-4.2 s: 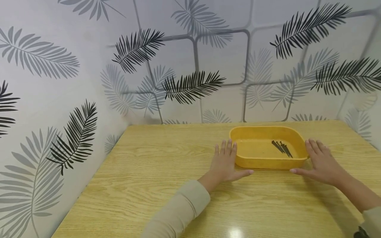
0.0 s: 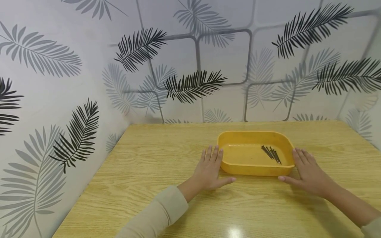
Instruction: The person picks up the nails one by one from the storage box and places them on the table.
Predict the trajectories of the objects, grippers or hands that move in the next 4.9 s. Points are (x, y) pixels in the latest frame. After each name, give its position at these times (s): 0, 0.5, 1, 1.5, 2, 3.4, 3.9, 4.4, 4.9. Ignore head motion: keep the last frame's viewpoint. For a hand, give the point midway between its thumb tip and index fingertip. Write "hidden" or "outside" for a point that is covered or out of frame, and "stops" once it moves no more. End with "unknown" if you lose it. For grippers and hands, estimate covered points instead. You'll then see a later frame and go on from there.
yellow plastic storage box: (256, 153) (256, 155) (255, 156) (255, 157) (254, 160) (254, 165) stops

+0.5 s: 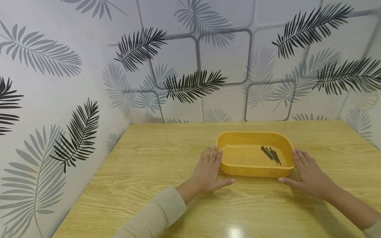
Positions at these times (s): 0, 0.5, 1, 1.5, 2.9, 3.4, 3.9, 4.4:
yellow plastic storage box: (256, 154) (255, 156) (255, 157) (254, 160) (254, 164) stops

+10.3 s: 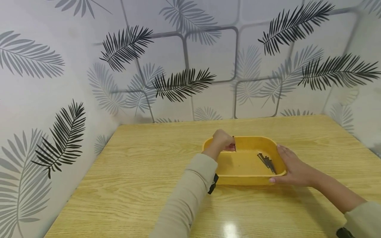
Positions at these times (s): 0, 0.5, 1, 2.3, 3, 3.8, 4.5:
dark metal nail: (235, 143) (224, 139) (210, 136) (196, 145) hidden hidden hidden
left hand: (230, 139) (221, 137) (208, 134) (194, 141) (193, 149) stops

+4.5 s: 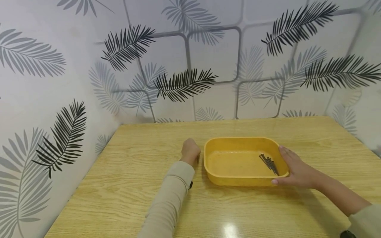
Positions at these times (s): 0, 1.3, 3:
left hand: (194, 148) (204, 134) (234, 142)

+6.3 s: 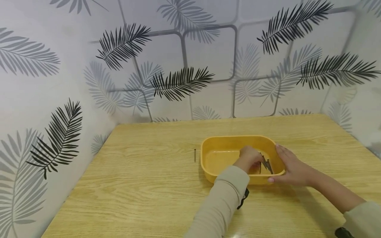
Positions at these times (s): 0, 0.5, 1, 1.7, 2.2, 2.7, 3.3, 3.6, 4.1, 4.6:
dark metal nail: (260, 167) (254, 159) (248, 152) (237, 145) (229, 141) (223, 137) (210, 135) (205, 134) (196, 136) (190, 143)
left hand: (254, 159) (248, 151) (243, 147) (233, 141) (226, 138) (221, 135) (210, 131) (205, 131) (197, 134) (187, 139)

